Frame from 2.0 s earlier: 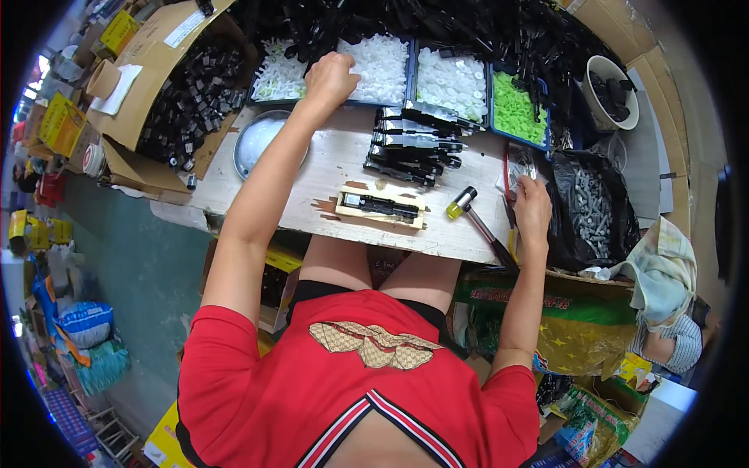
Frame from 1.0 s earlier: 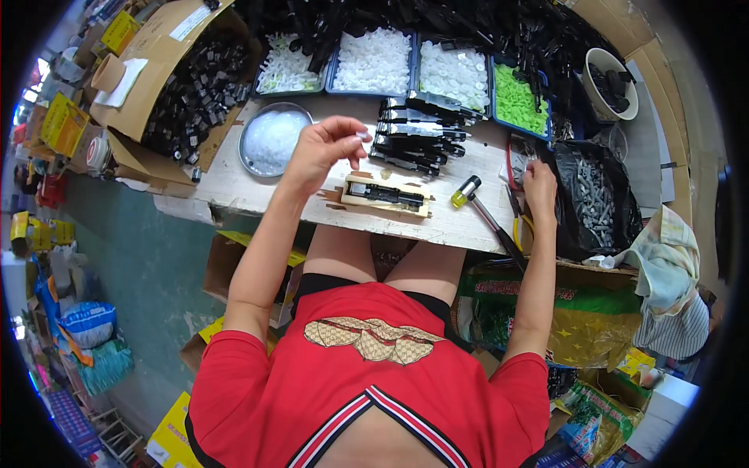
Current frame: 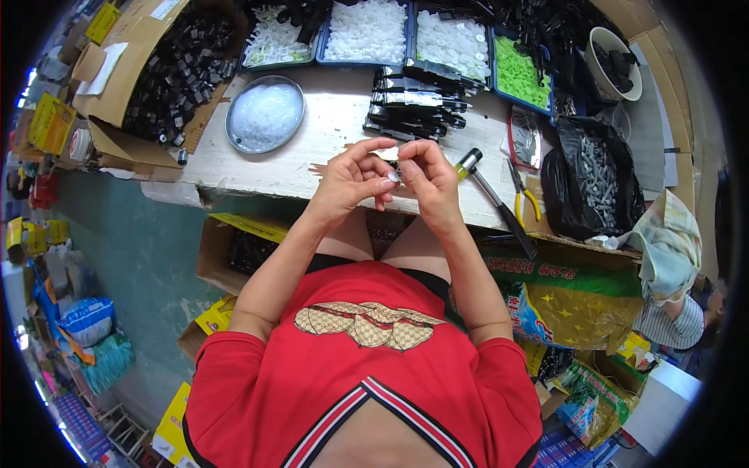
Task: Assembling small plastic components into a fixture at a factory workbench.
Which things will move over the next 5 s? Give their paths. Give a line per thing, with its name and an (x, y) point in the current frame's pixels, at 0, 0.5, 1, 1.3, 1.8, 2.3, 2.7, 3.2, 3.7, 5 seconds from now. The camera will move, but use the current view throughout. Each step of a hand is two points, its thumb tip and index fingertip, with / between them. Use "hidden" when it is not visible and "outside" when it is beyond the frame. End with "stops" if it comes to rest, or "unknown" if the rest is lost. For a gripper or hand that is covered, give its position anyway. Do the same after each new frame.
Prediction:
small white plastic part: (393, 177) (382, 170) (376, 163) (361, 149) (363, 154) hidden hidden hidden hidden hidden
thin metal pin: hidden hidden hidden hidden hidden (425, 169) (435, 171) (431, 172) (430, 172) (404, 186)
left hand: (390, 182)/(393, 144) (379, 174)/(385, 159) (374, 170)/(378, 158) (363, 155)/(364, 148) (361, 162)/(363, 152) (367, 130)/(365, 122) (432, 50)/(434, 47) (431, 29)/(428, 26) (279, 246)/(280, 249) (381, 78)/(379, 79)
right hand: (403, 163)/(402, 157) (406, 164)/(403, 161) (386, 168)/(386, 161) (389, 164)/(389, 159) (380, 166)/(384, 165) (431, 165)/(431, 159) (444, 178)/(443, 170) (439, 180)/(440, 174) (436, 175)/(436, 172) (415, 189)/(417, 184)

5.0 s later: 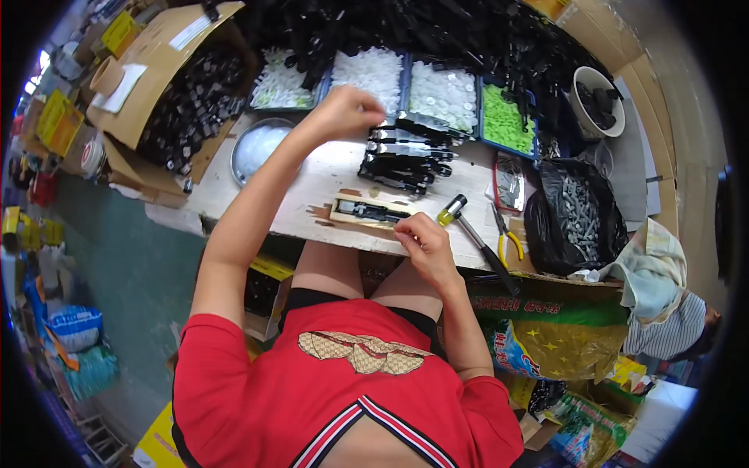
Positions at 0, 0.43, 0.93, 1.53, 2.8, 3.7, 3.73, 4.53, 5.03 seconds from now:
small white plastic gear: hidden hidden hidden (391, 182) (376, 211) hidden hidden hidden hidden
thin metal pin: (393, 229) (409, 228) (408, 225) (415, 194) (379, 209) hidden hidden (488, 196) hidden
left hand: (377, 128)/(375, 129) (421, 98)/(423, 97) (413, 94)/(417, 95) (386, 180)/(389, 174) (369, 214)/(373, 205) (363, 225)/(368, 203) (363, 226)/(368, 203) (456, 162)/(466, 147) (490, 128)/(490, 126)
right hand: (403, 232)/(405, 227) (416, 231)/(417, 227) (415, 230)/(418, 224) (421, 195)/(417, 195) (382, 214)/(384, 209) (379, 218)/(377, 214) (380, 219)/(378, 214) (491, 203)/(492, 199) (503, 195)/(504, 189)

